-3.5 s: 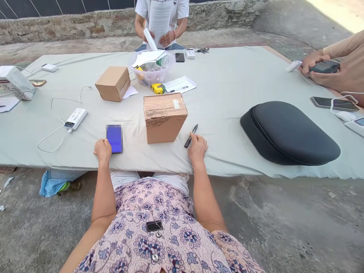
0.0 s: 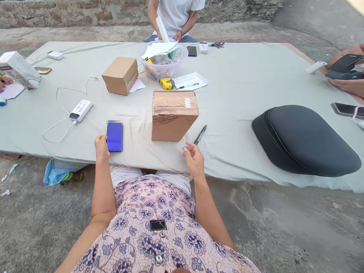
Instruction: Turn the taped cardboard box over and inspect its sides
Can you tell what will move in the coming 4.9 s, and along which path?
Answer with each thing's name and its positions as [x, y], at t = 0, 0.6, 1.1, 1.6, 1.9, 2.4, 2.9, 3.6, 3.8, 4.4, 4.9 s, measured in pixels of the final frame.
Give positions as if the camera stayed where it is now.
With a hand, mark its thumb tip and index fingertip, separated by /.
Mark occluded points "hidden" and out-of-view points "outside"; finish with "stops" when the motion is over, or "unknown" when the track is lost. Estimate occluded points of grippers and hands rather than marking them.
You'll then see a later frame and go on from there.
taped cardboard box with scribbles: [173, 116] [173, 116] [173, 115] [172, 114] [168, 112] [175, 108] [172, 120] [167, 118] [172, 118] [167, 116] [166, 117]
left hand: [107, 137]/[105, 137] [133, 128]/[122, 114] [159, 116]/[160, 101] [156, 118]/[157, 106] [146, 116]/[146, 106] [150, 117]/[148, 107] [146, 128]/[145, 122] [146, 132]/[141, 121] [156, 133]/[153, 121] [153, 128]/[149, 114] [152, 126]/[148, 111]
right hand: [185, 148]/[185, 143] [189, 144]/[191, 136] [178, 146]/[182, 134] [183, 142]/[189, 132] [180, 138]/[192, 124] [187, 134]/[203, 120] [178, 137]/[188, 125] [180, 140]/[193, 127] [169, 145]/[180, 134] [167, 148]/[177, 135] [168, 148]/[176, 136]

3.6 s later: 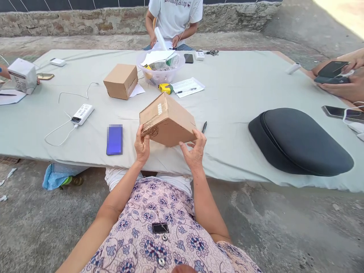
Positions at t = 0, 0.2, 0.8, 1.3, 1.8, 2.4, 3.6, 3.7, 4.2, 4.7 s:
taped cardboard box with scribbles: [167, 121] [172, 121] [167, 119] [166, 119] [166, 120] [172, 127] [169, 126] [167, 128] [167, 126] [163, 127]
left hand: [147, 134]/[142, 123] [157, 135]/[154, 123] [154, 130]/[149, 117] [153, 128]/[149, 114] [152, 128]/[149, 115] [147, 136]/[145, 134] [156, 129]/[146, 115] [152, 127]/[142, 114] [155, 115]/[148, 101] [161, 135]/[154, 119]
right hand: [180, 142]/[192, 129] [169, 147]/[180, 136] [168, 150]/[177, 138] [168, 150]/[176, 138] [169, 150]/[175, 139] [188, 139]/[190, 133] [194, 134]/[195, 126] [191, 138]/[198, 125] [173, 148]/[191, 122] [179, 139]/[181, 130]

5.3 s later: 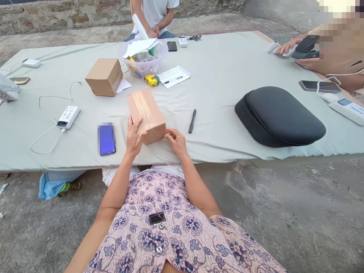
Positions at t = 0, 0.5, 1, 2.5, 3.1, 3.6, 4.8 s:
taped cardboard box with scribbles: [147, 115] [157, 118] [153, 117] [155, 119] [156, 117] [151, 117] [149, 122]
left hand: [145, 133]/[142, 118] [138, 131]/[142, 126] [134, 127]/[140, 125] unknown
right hand: [164, 133]/[164, 129] [172, 128]/[169, 126] [168, 130]/[169, 125] [154, 138]/[153, 136] [153, 139]/[154, 135] [153, 143]/[160, 129] [150, 146]/[154, 132]

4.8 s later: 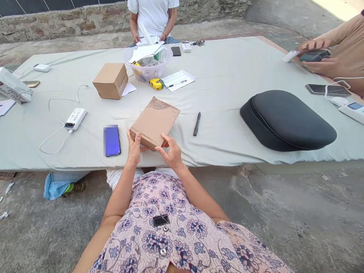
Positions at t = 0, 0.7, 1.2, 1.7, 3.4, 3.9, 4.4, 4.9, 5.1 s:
taped cardboard box with scribbles: [155, 124] [161, 123] [158, 126] [153, 127] [159, 119] [162, 118] [158, 116] [161, 120] [158, 119]
left hand: [140, 131]/[129, 127] [144, 134]/[140, 126] [157, 137]/[134, 128] [136, 133]/[129, 127] [140, 134]/[139, 125] [150, 138]/[149, 135] [147, 136]/[144, 130] [158, 140]/[144, 129] [154, 139]/[141, 128]
right hand: [156, 148]/[160, 134] [182, 129]/[192, 119] [161, 137]/[181, 121] [178, 135]/[180, 126] [178, 136]/[175, 128] [172, 134]/[174, 124] [165, 140]/[169, 127] [161, 141]/[172, 127] [164, 141]/[169, 126]

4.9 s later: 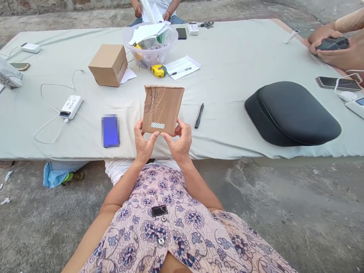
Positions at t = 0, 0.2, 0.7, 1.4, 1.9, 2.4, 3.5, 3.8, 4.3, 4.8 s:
taped cardboard box with scribbles: [162, 110] [159, 109] [163, 110] [161, 113] [151, 112] [148, 114] [161, 115] stops
left hand: [158, 132]/[143, 120] [154, 130]/[141, 118] [150, 133]/[141, 116] [145, 130]/[142, 119] [129, 128]/[134, 124] [124, 126]/[120, 116] unknown
right hand: [161, 132]/[174, 118] [164, 132]/[171, 117] [154, 137]/[158, 122] [157, 134]/[160, 125] [182, 128]/[182, 119] [165, 143]/[182, 111] [186, 123]/[184, 119] [170, 126]/[180, 119] [162, 129]/[183, 114] [171, 125]/[187, 111]

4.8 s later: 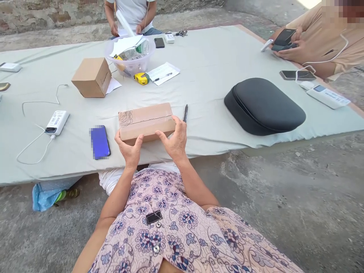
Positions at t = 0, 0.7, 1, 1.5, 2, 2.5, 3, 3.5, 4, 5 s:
left hand: [142, 134]/[121, 130] [133, 135]/[120, 129] [132, 135]/[120, 130] [133, 135]/[120, 130] [132, 136]/[120, 130] [132, 136]/[120, 130] [132, 137]/[119, 130] [132, 136]/[120, 129] [130, 142]/[125, 134] [139, 135]/[120, 127]
right hand: [158, 130]/[171, 115] [176, 126]/[173, 119] [173, 126]/[173, 120] [174, 126]/[173, 120] [174, 126]/[173, 120] [174, 127]/[173, 121] [174, 128]/[174, 122] [170, 128]/[172, 127] [168, 128]/[172, 129] [154, 132]/[171, 119]

